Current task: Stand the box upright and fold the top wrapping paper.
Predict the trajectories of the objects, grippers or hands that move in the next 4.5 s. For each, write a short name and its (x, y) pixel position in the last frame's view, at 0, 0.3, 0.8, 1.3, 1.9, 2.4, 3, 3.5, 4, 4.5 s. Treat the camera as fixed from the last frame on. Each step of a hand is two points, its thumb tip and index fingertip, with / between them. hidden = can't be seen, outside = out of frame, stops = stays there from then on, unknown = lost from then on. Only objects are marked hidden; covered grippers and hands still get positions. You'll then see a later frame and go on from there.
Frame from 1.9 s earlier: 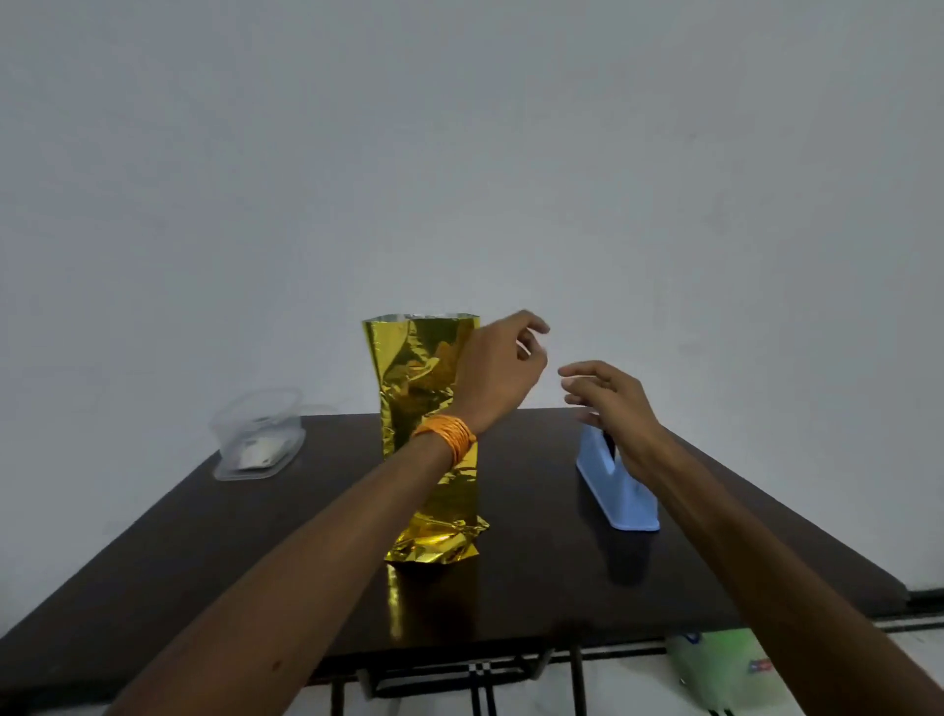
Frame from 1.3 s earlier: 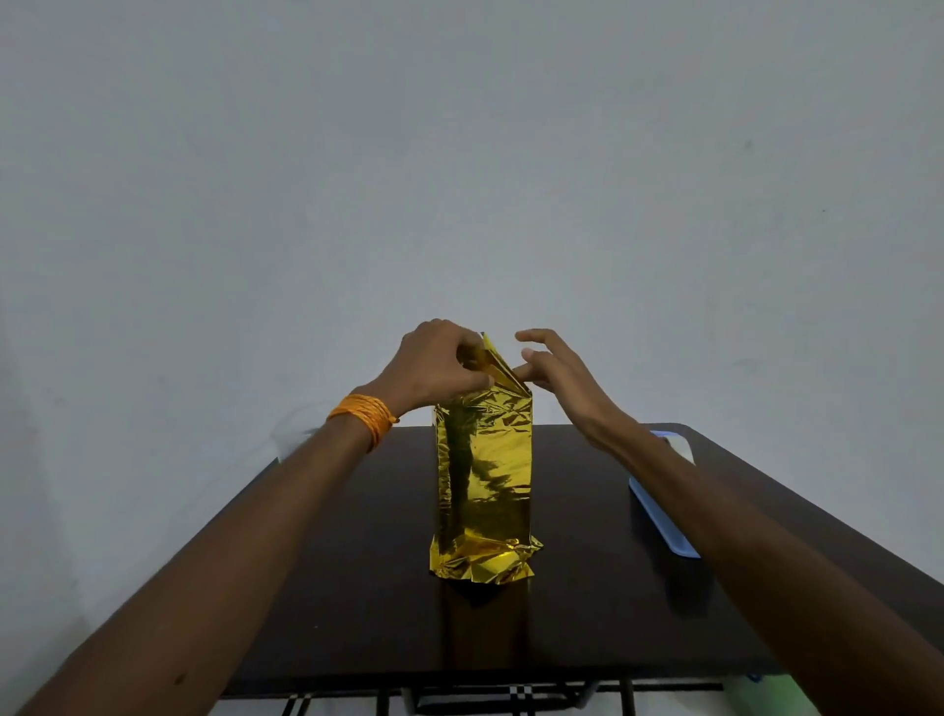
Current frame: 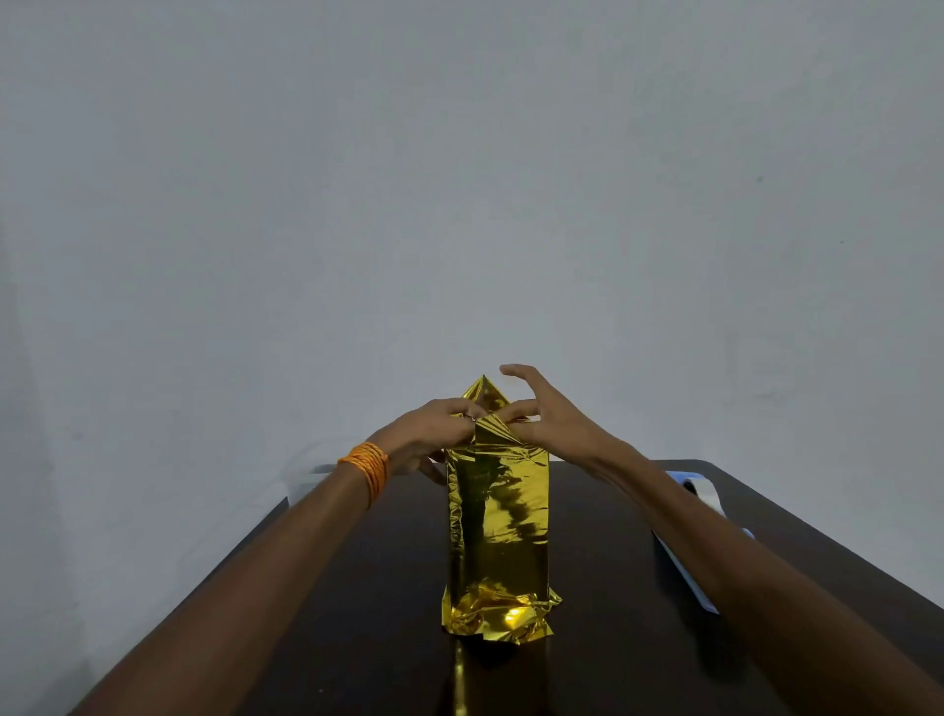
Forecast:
left hand: (484, 429)/(492, 426) (479, 431)/(495, 420) (507, 429)/(505, 416) (503, 436)/(495, 423) stops
right hand: (496, 428)/(501, 372) (509, 429)/(515, 371) (510, 433)/(514, 372) (515, 436)/(518, 376) (537, 372)/(531, 369) (508, 412)/(490, 364) (485, 418)/(479, 384) (489, 431)/(478, 388) (502, 420)/(508, 386) (498, 427)/(510, 411)

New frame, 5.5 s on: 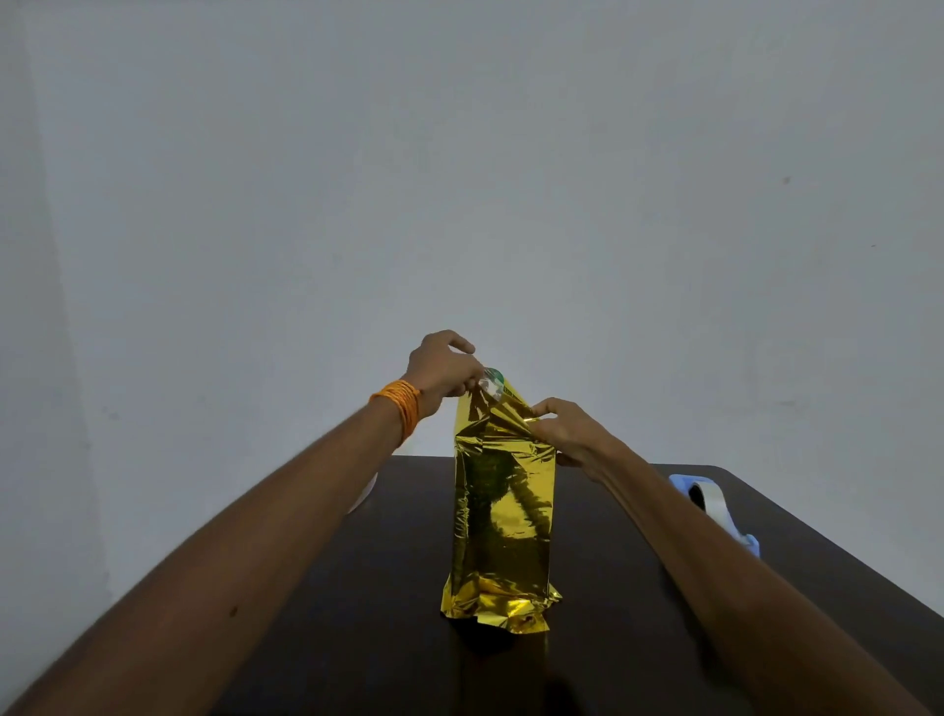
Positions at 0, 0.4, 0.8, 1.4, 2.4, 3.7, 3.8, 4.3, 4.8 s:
left hand: (474, 378)/(471, 353) (442, 382)/(492, 383) (471, 357)/(483, 367) (619, 377)/(636, 376) (742, 577)/(704, 549) (662, 506)/(674, 489) (644, 458)/(660, 448) (476, 357)/(514, 348) (475, 384)/(482, 391)
right hand: (520, 421)/(525, 421) (518, 425)/(523, 423) (518, 423)/(523, 422) (631, 399)/(635, 413) (716, 511)/(731, 524) (747, 500)/(736, 501) (710, 466)/(703, 459) (528, 399)/(513, 373) (534, 403)/(513, 385)

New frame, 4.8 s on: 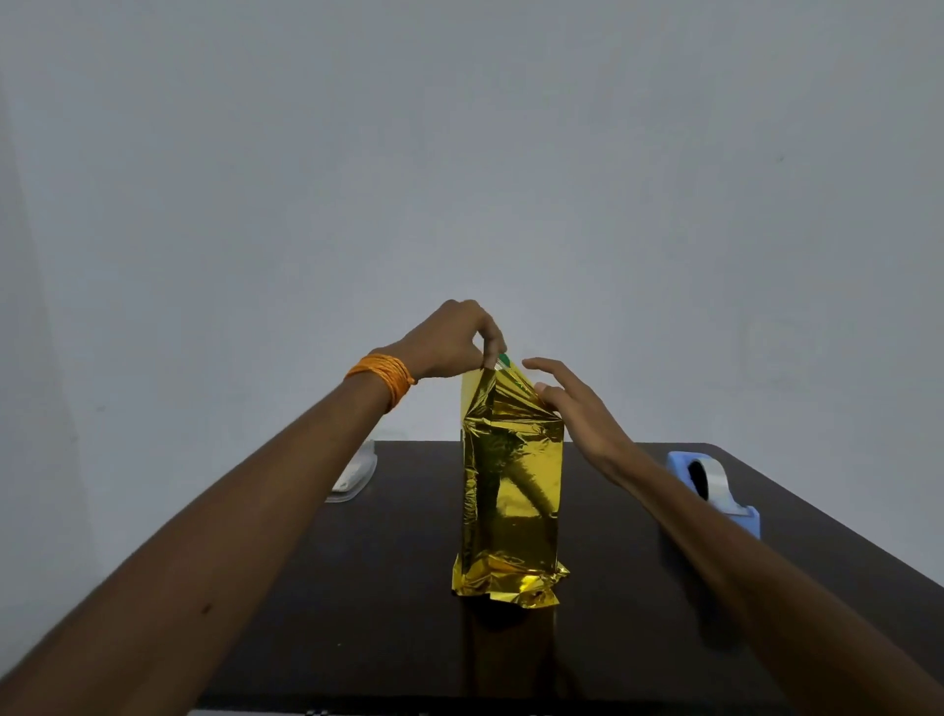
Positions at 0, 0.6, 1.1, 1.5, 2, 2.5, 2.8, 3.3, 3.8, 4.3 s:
left hand: (482, 362)/(490, 369) (472, 393)/(479, 397) (482, 402)/(493, 403) (492, 393)/(506, 402) (496, 403)/(508, 402) (500, 412)/(512, 401) (495, 413)/(510, 396) (505, 415)/(516, 401) (494, 419)/(515, 399) (506, 379)/(499, 359)
right hand: (542, 380)/(520, 362) (542, 378)/(523, 359) (539, 376)/(525, 352) (524, 404)/(533, 352) (528, 413)/(534, 360) (544, 364)/(541, 366) (520, 373)/(508, 337) (516, 400)/(499, 365) (537, 400)/(531, 367) (515, 402)/(525, 390)

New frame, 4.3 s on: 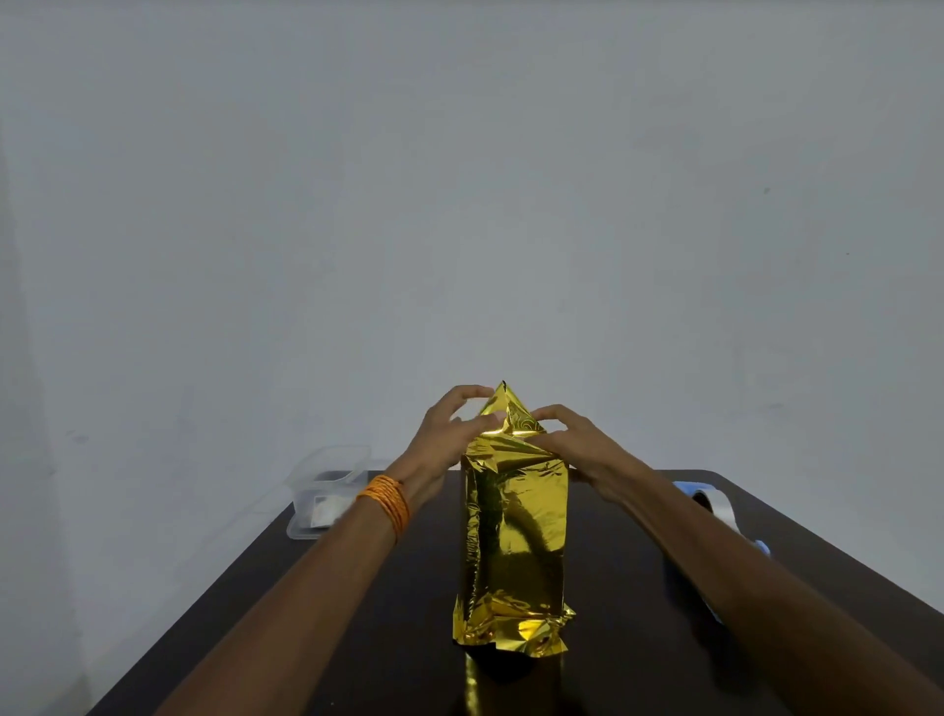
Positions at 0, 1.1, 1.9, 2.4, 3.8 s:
left hand: (508, 414)/(499, 392) (470, 368)/(470, 353) (715, 531)/(715, 519) (749, 578)/(715, 568) (739, 585)/(714, 561)
right hand: (516, 437)/(525, 423) (626, 430)/(622, 432) (749, 528)/(761, 548) (736, 546)/(748, 552) (773, 572)/(787, 597)

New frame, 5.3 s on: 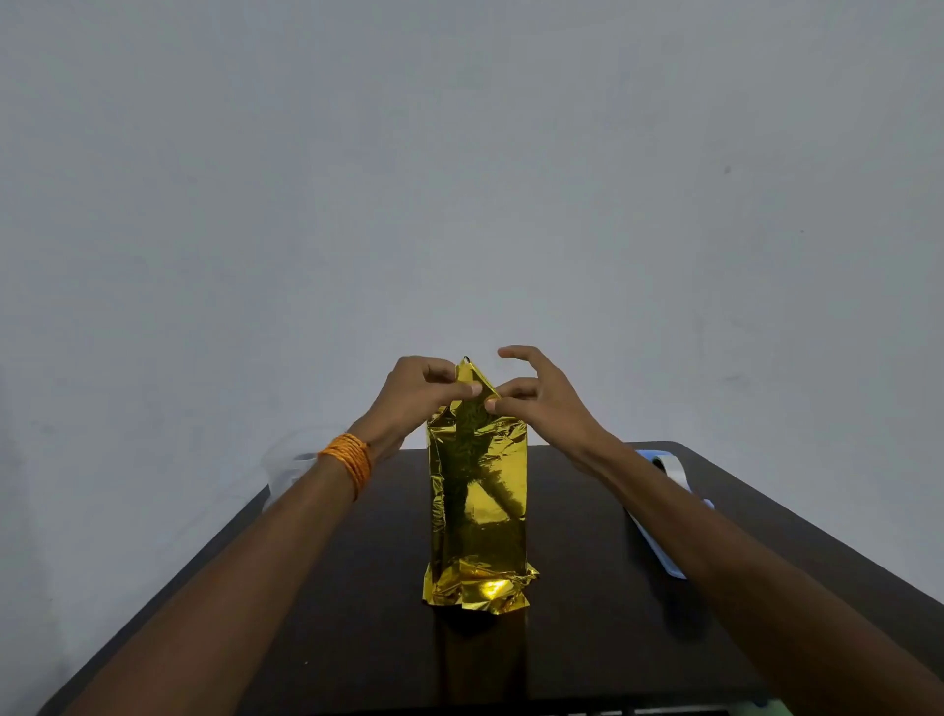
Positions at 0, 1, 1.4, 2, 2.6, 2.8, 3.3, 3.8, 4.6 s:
left hand: (476, 386)/(471, 392) (461, 380)/(450, 364) (460, 376)/(463, 376) (450, 367)/(455, 372) (444, 403)/(444, 387) (443, 407)/(454, 394) (444, 404)/(459, 407) (454, 402)/(458, 408) (465, 407)/(467, 404)
right hand: (488, 406)/(498, 354) (463, 363)/(481, 333) (467, 357)/(481, 328) (462, 367)/(471, 321) (456, 392)/(466, 349) (457, 400)/(467, 352) (456, 399)/(494, 350) (474, 412)/(498, 376) (476, 411)/(502, 375)

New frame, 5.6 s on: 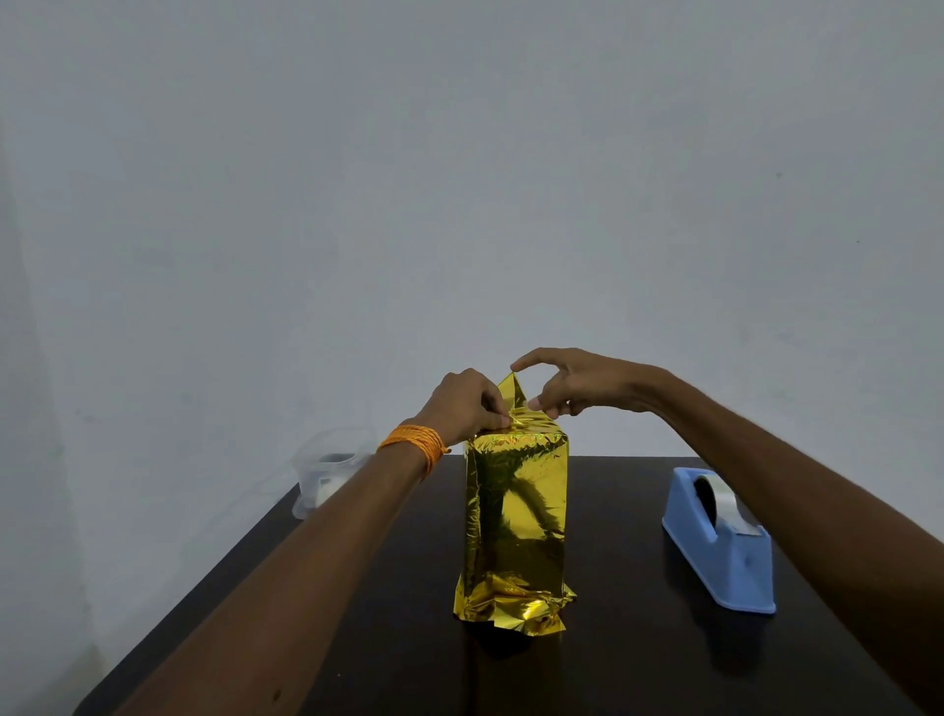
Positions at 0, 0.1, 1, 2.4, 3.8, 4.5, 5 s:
left hand: (505, 420)/(505, 418) (506, 420)/(505, 418) (508, 420)/(506, 418) (728, 545)/(710, 534) (734, 561)/(714, 538) (654, 457)/(648, 459) (493, 376)/(482, 385)
right hand: (532, 405)/(514, 370) (530, 409)/(512, 371) (536, 409)/(544, 388) (745, 515)/(753, 530) (772, 555)/(787, 587) (688, 424)/(643, 470) (549, 405)/(562, 399)

